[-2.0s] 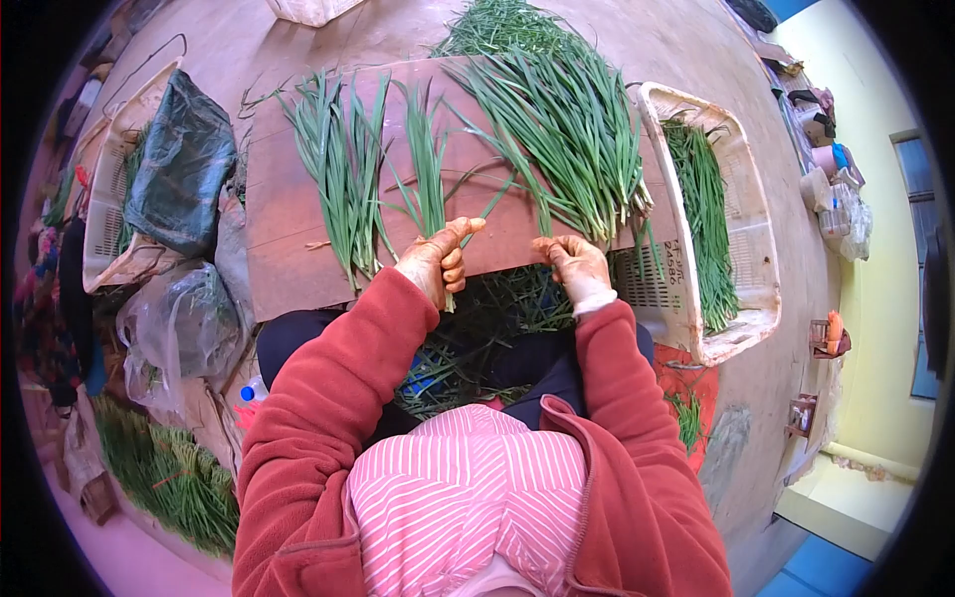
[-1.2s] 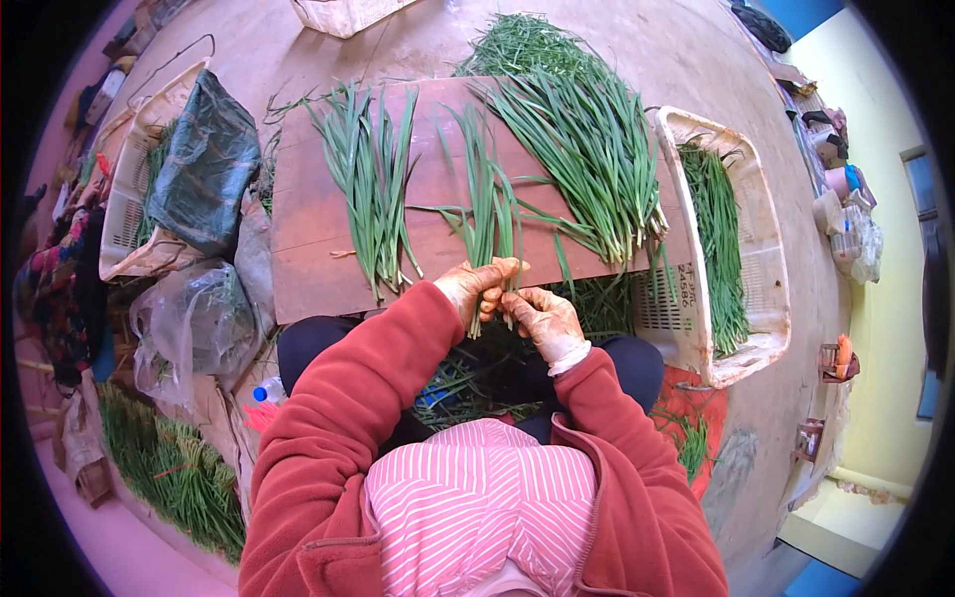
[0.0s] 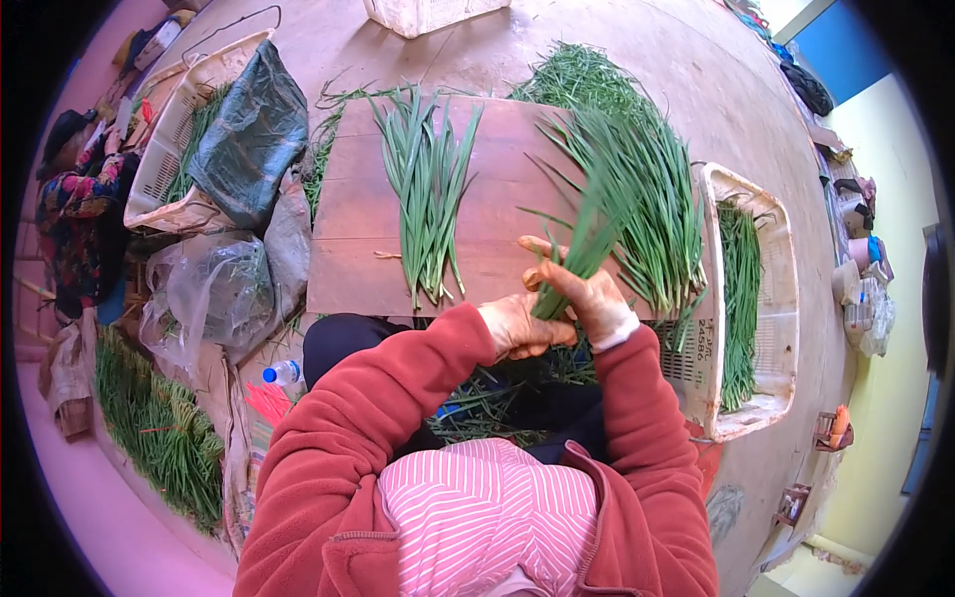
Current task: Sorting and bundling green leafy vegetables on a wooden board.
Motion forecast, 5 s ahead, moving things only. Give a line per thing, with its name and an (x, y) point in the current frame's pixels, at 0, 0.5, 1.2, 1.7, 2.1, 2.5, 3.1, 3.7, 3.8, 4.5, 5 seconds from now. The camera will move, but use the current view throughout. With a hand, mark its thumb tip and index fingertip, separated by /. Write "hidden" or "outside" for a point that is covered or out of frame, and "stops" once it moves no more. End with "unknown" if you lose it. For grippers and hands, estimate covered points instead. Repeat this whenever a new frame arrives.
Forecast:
small bunch of garlic chives: (588, 239) (630, 195) (466, 223) (438, 221) (296, 203) (323, 198) (353, 190) (375, 196) (380, 198) (419, 188) (413, 185)
left hand: (574, 329)/(564, 334) (533, 255)/(532, 233) (512, 236)/(530, 240) (499, 241)/(475, 223) (324, 197)/(330, 197) (354, 209)/(358, 207) (381, 208)/(383, 205) (401, 217)/(399, 216) (406, 218)/(403, 218) (442, 232)/(425, 231) (431, 219)/(419, 226)
right hand: (550, 273)/(536, 257) (573, 231)/(574, 240) (516, 316)/(530, 299) (494, 304)/(497, 281) (434, 266)/(431, 253) (406, 249)/(408, 248) (462, 318)/(454, 308) (461, 158)/(475, 160) (439, 141)/(444, 131) (434, 173)/(444, 165) (447, 205)/(434, 205)

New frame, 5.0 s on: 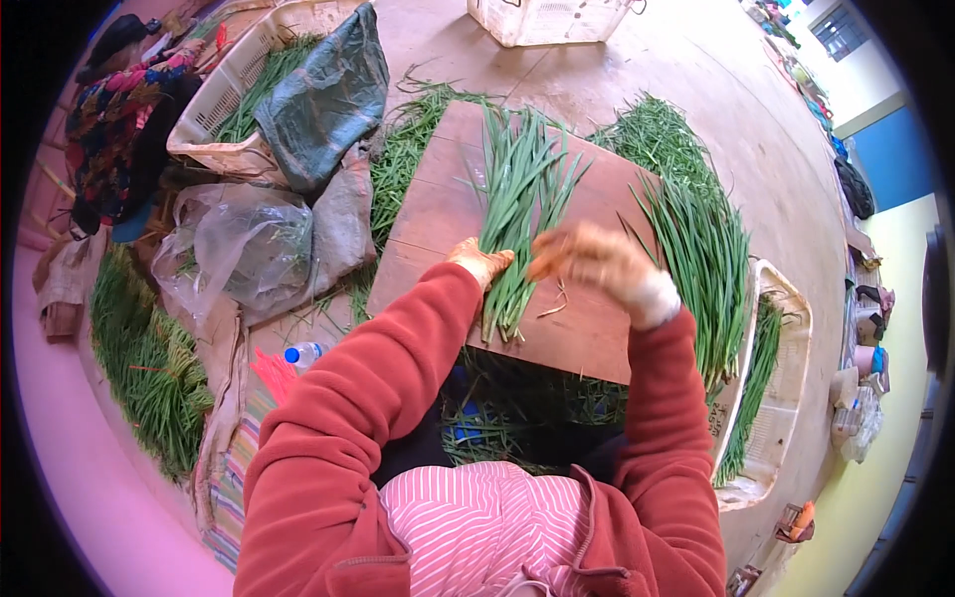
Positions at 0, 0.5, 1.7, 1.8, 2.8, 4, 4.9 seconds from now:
thick bunch of garlic chives: (519, 221) (510, 217) (519, 229) (520, 231) (561, 285) (613, 302) (620, 317)
left hand: (509, 249)/(492, 251) (513, 257)/(486, 249) (500, 249)/(467, 227) (500, 248)/(468, 226) (541, 333)/(546, 336) (556, 383)/(560, 360) (560, 385)/(561, 365)
right hand: (562, 261)/(543, 254) (528, 195)/(535, 199) (547, 269)/(559, 267) (545, 276)/(557, 275) (528, 365)/(534, 354) (634, 284)/(631, 273) (604, 279)/(619, 241)

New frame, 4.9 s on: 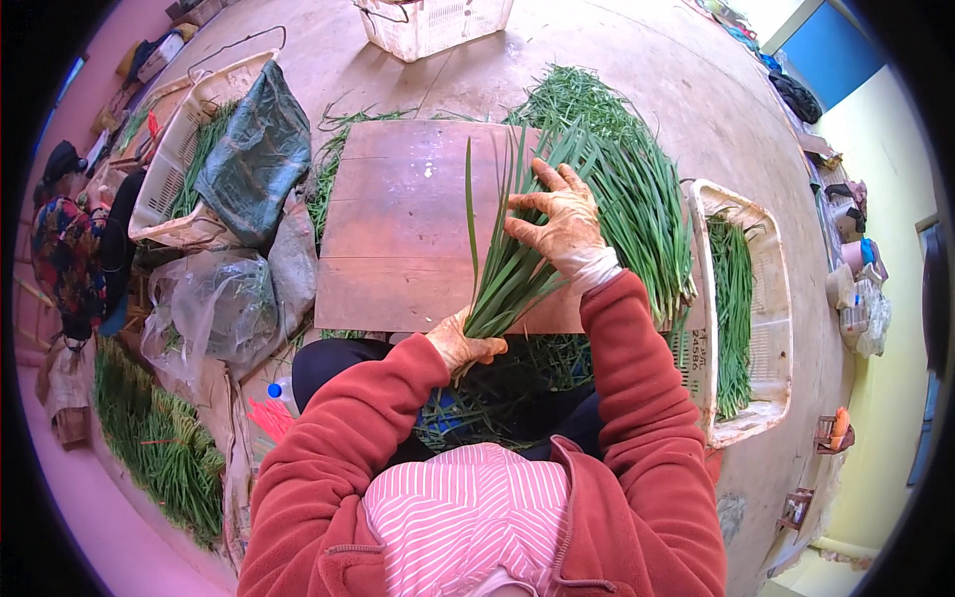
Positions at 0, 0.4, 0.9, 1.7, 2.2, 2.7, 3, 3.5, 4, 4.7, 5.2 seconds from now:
thick bunch of garlic chives: (515, 257) (518, 258) (497, 238) (516, 250) (485, 253) (517, 181) (489, 187) (425, 201) (463, 212) (434, 185) (441, 186)
left hand: (506, 347)/(503, 329) (504, 347)/(503, 329) (502, 335)/(496, 323) (504, 340)/(501, 319) (499, 327)/(496, 318) (520, 300)/(515, 256) (492, 231)/(506, 222) (452, 195)/(462, 192) (472, 217)/(425, 228) (466, 235)/(413, 197) (470, 227)/(413, 188)
right hand: (508, 233)/(517, 196) (507, 233)/(517, 206) (628, 201)/(624, 206) (508, 232)/(518, 191) (605, 231)/(619, 227) (482, 208)/(476, 182) (458, 246)/(460, 204) (447, 310)/(500, 221) (475, 291)/(489, 282) (643, 300)/(668, 281) (602, 282)/(604, 278)

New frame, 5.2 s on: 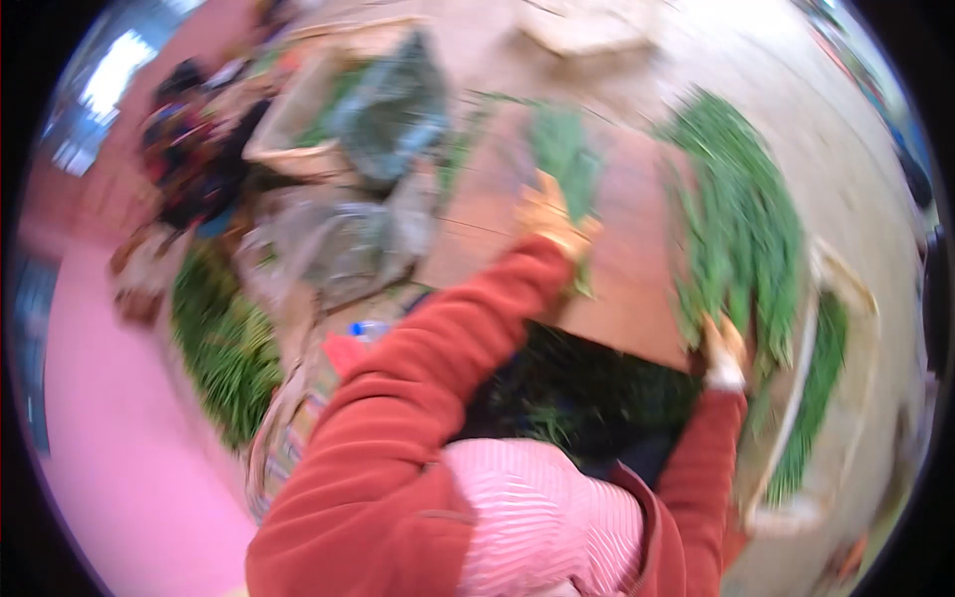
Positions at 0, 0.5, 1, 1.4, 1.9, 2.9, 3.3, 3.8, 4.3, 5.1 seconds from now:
small bunch of garlic chives: hidden hidden (610, 271) (605, 248) (623, 263) (618, 246) (622, 259) (610, 239) stops
large pile of garlic chives: (739, 254) (763, 264) stops
left hand: (588, 227)/(539, 174) (626, 284)/(630, 278) (631, 288)/(634, 297) (628, 260)/(643, 272) (642, 289)/(653, 302) (639, 270)/(653, 284) (642, 295)/(647, 298) (635, 276)/(644, 278) (631, 282)/(640, 287) (633, 286)/(642, 290)
right hand: (701, 319)/(704, 315) (696, 336)/(703, 353) (619, 355)/(627, 362) (698, 336)/(706, 345) (707, 344)/(712, 351) (704, 334)/(691, 337) (627, 344)/(634, 337) (667, 315)/(681, 309) (661, 314)/(675, 294) (694, 338)/(699, 334)

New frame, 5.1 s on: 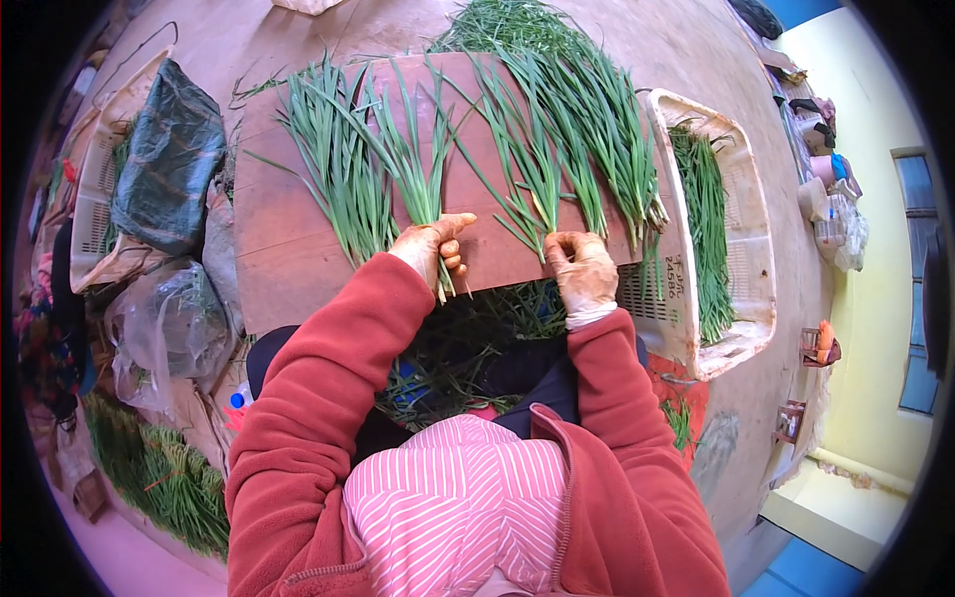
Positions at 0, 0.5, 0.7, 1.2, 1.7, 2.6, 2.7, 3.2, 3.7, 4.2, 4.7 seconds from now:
small bunch of garlic chives: (419, 185) (427, 186) (449, 189) (482, 188) (479, 195) (473, 199) (451, 189) (429, 178) (444, 189) (445, 177) (479, 181)
left hand: (459, 220)/(472, 218) (465, 224)/(477, 222) (489, 222)/(501, 231) (507, 227)/(519, 240) (496, 231)/(503, 242) (495, 239)/(507, 247) (481, 225)/(494, 231) (470, 215)/(481, 221) (488, 231)/(494, 225) (486, 229)/(487, 217) (513, 267)/(506, 254)
right hand: (552, 241)/(557, 234) (549, 218)/(553, 211) (553, 234)/(549, 227) (487, 345)/(485, 348) (507, 281)/(521, 287) (497, 285)/(498, 293) (497, 318)/(499, 323) (516, 272)/(532, 270) (497, 276)/(492, 284) (527, 320)/(523, 334) (480, 247)/(510, 242)

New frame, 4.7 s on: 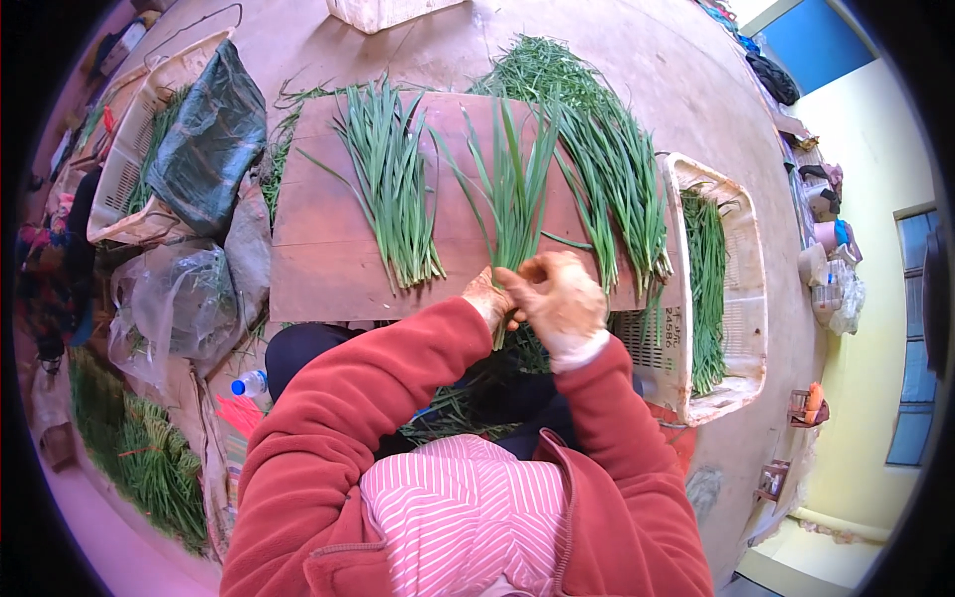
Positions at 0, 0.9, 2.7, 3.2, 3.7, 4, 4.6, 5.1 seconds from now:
small bunch of garlic chives: (515, 216) (511, 220) (499, 228) (499, 233) (494, 229) (493, 231) (551, 241) (535, 211)
left hand: (533, 298)/(527, 287) (529, 301)/(526, 273) (508, 267)/(515, 269) (512, 265)/(518, 267) (511, 263)/(515, 265) (513, 266)/(514, 268) (553, 326)/(548, 314) (519, 220)/(533, 207)
right hand: (511, 274)/(536, 274) (502, 267)/(520, 270) (531, 424)/(523, 424) (511, 320)/(521, 321) (525, 309)/(527, 312) (523, 310)/(523, 313) (537, 234)/(522, 225) (514, 213)/(509, 182)

